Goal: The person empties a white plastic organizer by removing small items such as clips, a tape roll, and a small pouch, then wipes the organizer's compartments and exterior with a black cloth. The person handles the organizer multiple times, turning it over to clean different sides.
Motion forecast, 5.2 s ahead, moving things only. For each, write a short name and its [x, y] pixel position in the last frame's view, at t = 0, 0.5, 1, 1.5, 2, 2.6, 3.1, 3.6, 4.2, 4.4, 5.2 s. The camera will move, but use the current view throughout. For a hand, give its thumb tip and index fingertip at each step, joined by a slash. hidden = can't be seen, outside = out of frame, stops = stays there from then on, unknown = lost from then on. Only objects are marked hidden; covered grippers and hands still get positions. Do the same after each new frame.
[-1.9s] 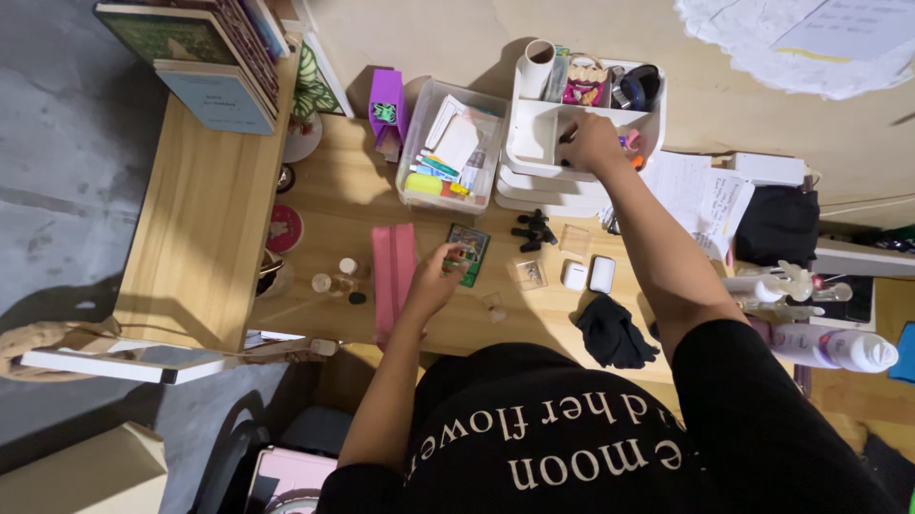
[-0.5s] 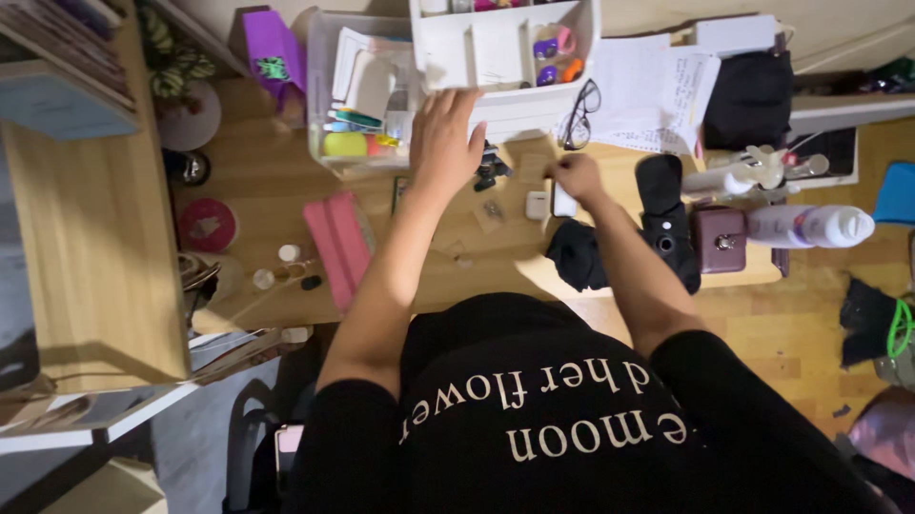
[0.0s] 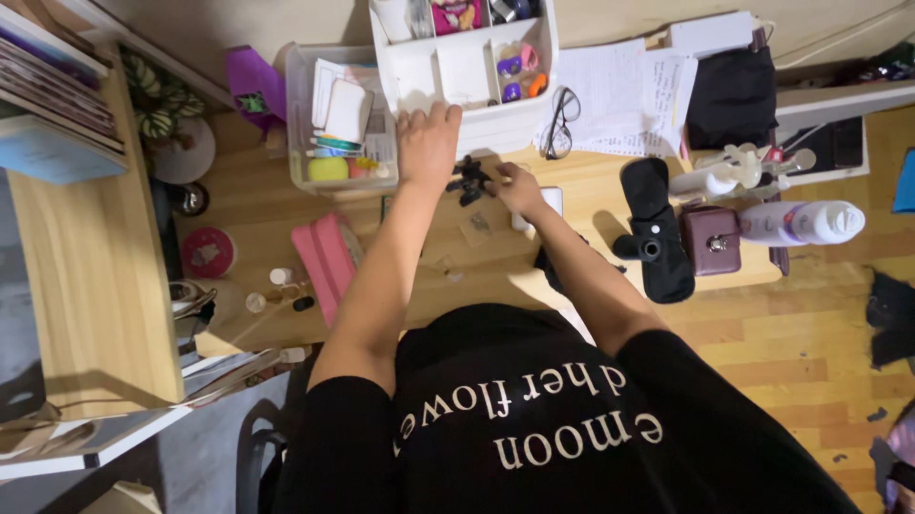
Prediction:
small clear plastic box: [476, 224] [476, 224] [475, 223] [475, 221] [421, 213] [429, 210] [438, 198] [423, 207] [433, 201] stops
small black clip: [489, 186] [487, 223] stops
left hand: [445, 126]/[449, 119] [439, 141]/[452, 131] [439, 180]/[458, 166] [427, 194]/[438, 180] [387, 196]/[416, 185] [395, 193]/[423, 183] [407, 189]/[429, 176] [392, 195]/[415, 184] [402, 189]/[424, 182] stops
right hand: [487, 183]/[498, 167] [537, 183]/[540, 174] [489, 234]/[471, 215] [490, 248]/[461, 196] [481, 148]/[481, 133] [484, 140]/[486, 135] [471, 153]/[469, 148] [491, 149]/[486, 142] [496, 134]/[499, 128] stops

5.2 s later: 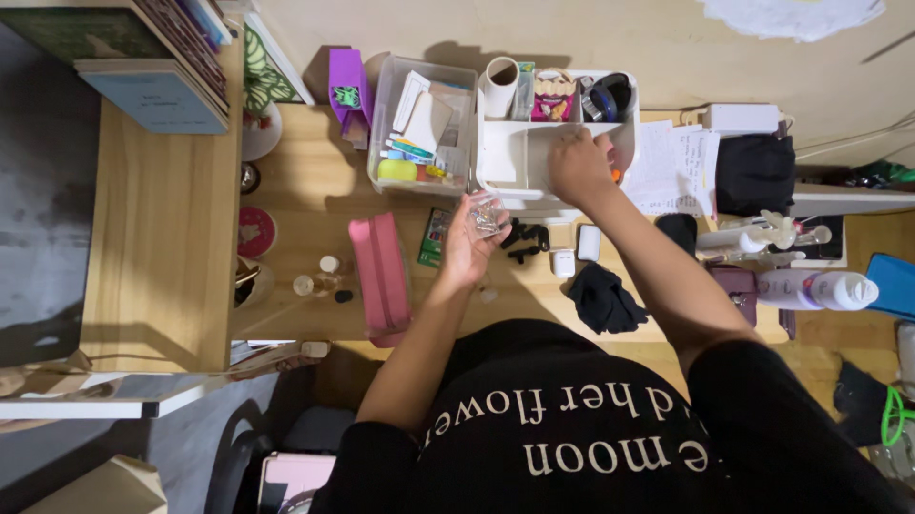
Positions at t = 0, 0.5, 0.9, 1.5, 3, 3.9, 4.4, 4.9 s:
small clear plastic box: [488, 216] [471, 215] [455, 220] [459, 216] [465, 214] [456, 215] [460, 212] [477, 214]
left hand: [462, 200]/[483, 196] [444, 200]/[467, 196] [427, 207]/[449, 198] [429, 202]/[452, 194] [437, 200]/[457, 192] [430, 199]/[449, 192] [433, 199]/[451, 191] [450, 199]/[470, 192]
right hand: [555, 165]/[562, 158] [491, 157]/[499, 154] [508, 152]/[509, 151] [501, 154]/[510, 157] [549, 183]/[549, 182] [488, 177]/[489, 167] [495, 168]/[496, 162] [567, 152]/[566, 152]

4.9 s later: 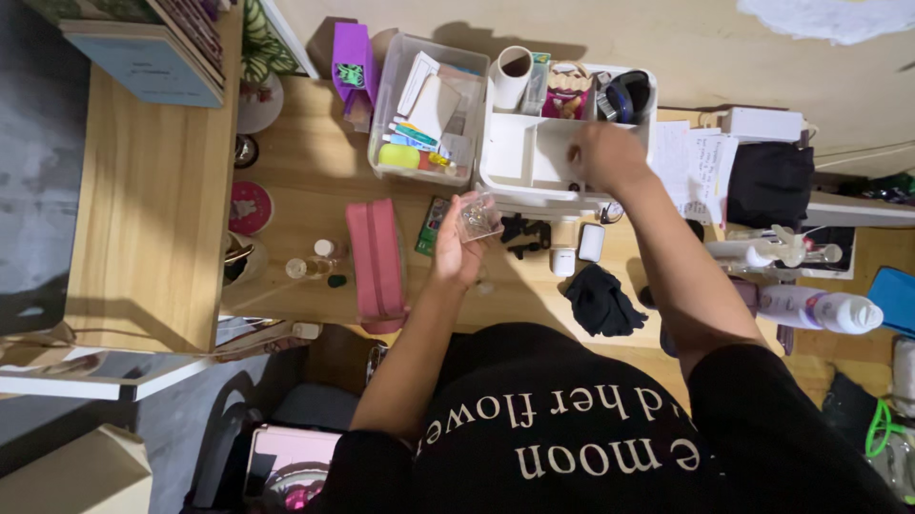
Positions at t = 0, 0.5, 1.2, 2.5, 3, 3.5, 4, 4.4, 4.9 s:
small clear plastic box: [479, 217] [484, 216] [487, 218] [492, 220] [495, 220] [494, 219] [516, 227] [623, 236] [609, 234]
small dark bead: [573, 186] [573, 186] [573, 186] hidden hidden [530, 199] hidden hidden hidden
left hand: [453, 200]/[473, 194] [460, 199]/[482, 194] [465, 200]/[487, 195] [471, 200]/[489, 199] [473, 199]/[494, 202] [474, 199]/[497, 201] [485, 204]/[514, 207] [491, 214]/[496, 210] [500, 204]/[498, 192]
right hand: [575, 158]/[574, 159] [565, 176]/[570, 172] [584, 184]/[573, 178] [544, 198]/[539, 194] [554, 205]/[547, 200] [533, 205]/[526, 196] [524, 255]/[511, 197] [623, 253]/[633, 216] [602, 246]/[628, 213]

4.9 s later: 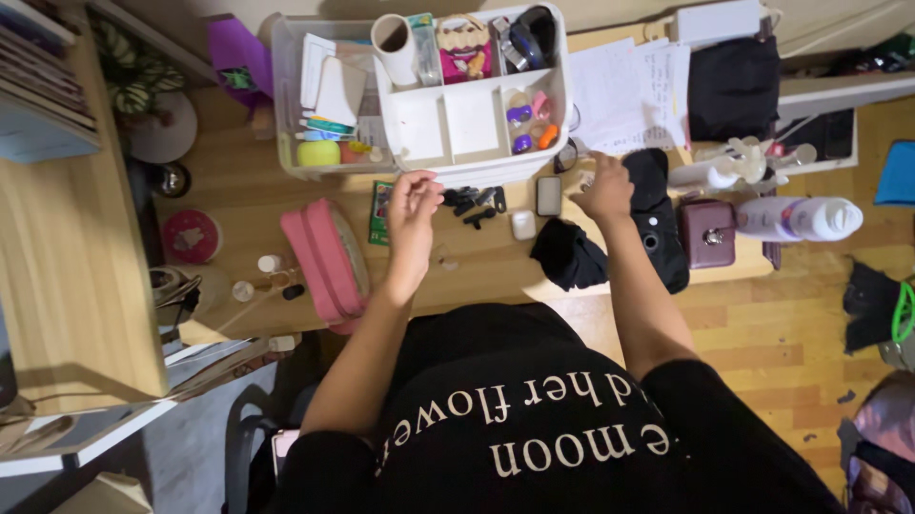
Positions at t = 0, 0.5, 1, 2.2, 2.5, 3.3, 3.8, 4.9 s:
small orange clip: [548, 136] [548, 136] [549, 130] [495, 127] [429, 202] hidden hidden [458, 252]
small purple clip: [522, 143] [522, 143] [522, 143] [522, 143] [520, 138] [503, 246] [506, 230] [506, 230]
small purple clip: [519, 114] [519, 114] [519, 114] [519, 114] [519, 114] [519, 114] hidden [429, 260]
small pink clip: [540, 104] [540, 104] [540, 104] [540, 104] [540, 104] [540, 104] hidden [436, 255]
left hand: [436, 186]/[433, 174] [545, 143]/[560, 104] [532, 134]/[539, 123] [490, 144]/[486, 113] [435, 213]/[424, 198] [455, 231]/[456, 222] [525, 124]/[536, 108] [436, 247]/[426, 240]
right hand: [573, 198]/[594, 158] [594, 145]/[612, 126] [606, 150]/[617, 139] [546, 154]/[549, 135] [521, 149]/[521, 131] [500, 249]/[505, 235] [564, 184]/[568, 178] [578, 195]/[584, 184]

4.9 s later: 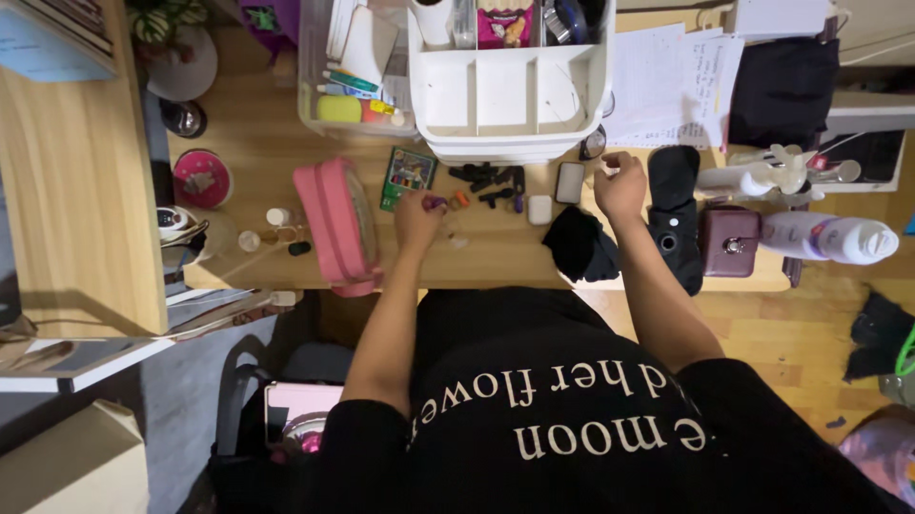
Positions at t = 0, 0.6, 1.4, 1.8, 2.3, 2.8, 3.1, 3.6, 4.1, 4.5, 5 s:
small clear plastic box: hidden [606, 164] [553, 133] [509, 85] [497, 85] [498, 81] [486, 79] [488, 77] [501, 72] [499, 83] [505, 89]
small purple clip: [432, 204] [448, 194] [448, 194] hidden hidden hidden hidden hidden hidden hidden hidden
small dark bead: hidden hidden hidden hidden [576, 66] [510, 84] [472, 95] [470, 91] [483, 88] [485, 99] [492, 103]
left hand: [443, 205]/[435, 197] [430, 184]/[425, 179] [515, 111]/[553, 106] [458, 71]/[509, 57] [464, 62]/[498, 44] [461, 60]/[498, 43] [451, 65]/[488, 40] [449, 63]/[490, 31] [462, 63]/[494, 40] [465, 70]/[500, 41] [469, 75]/[502, 47]
right hand: [597, 166]/[605, 155] [597, 181]/[627, 143] [561, 151]/[569, 84] [515, 127]/[505, 110] [588, 78]/[590, 57] [549, 67]/[561, 45] [537, 66]/[545, 53] [525, 106]/[539, 101] [511, 63]/[518, 58] [588, 74]/[589, 71] [569, 94]/[579, 90]

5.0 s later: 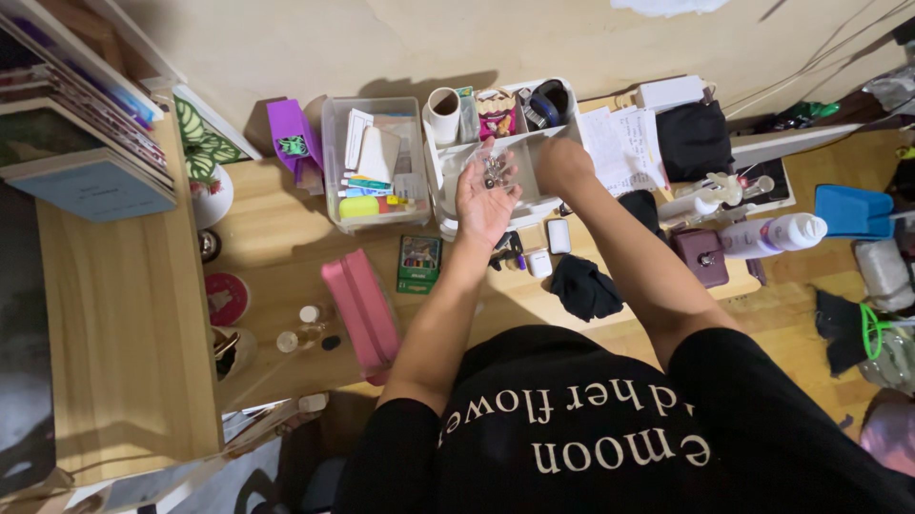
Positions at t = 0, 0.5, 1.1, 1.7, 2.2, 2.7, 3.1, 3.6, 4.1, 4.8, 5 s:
small clear plastic box: [495, 171] [492, 158] [488, 161] [487, 163] [486, 164] [486, 164] [487, 161] [470, 159] [470, 161] [486, 156] [484, 158]
small dark bead: [490, 183] [485, 172] [484, 173] [487, 175] [486, 175] [487, 176] [486, 173] [474, 170] [465, 174] [475, 169] [474, 170]
left hand: [469, 165]/[489, 141] [464, 153]/[484, 134] [462, 155]/[482, 131] [465, 156]/[486, 132] [466, 155]/[487, 132] [466, 156]/[487, 132] [465, 156]/[486, 132] [448, 156]/[474, 133] [446, 154]/[474, 130] [459, 151]/[484, 132] [456, 150]/[484, 129]
right hand: [543, 167]/[549, 162] [513, 139]/[517, 133] [556, 158]/[557, 153] [566, 170]/[558, 164] [567, 168]/[556, 171] [536, 150]/[541, 147] [533, 142]/[537, 139] [540, 144]/[539, 141] [546, 161]/[548, 161] [505, 154]/[510, 147] [519, 141]/[522, 130]

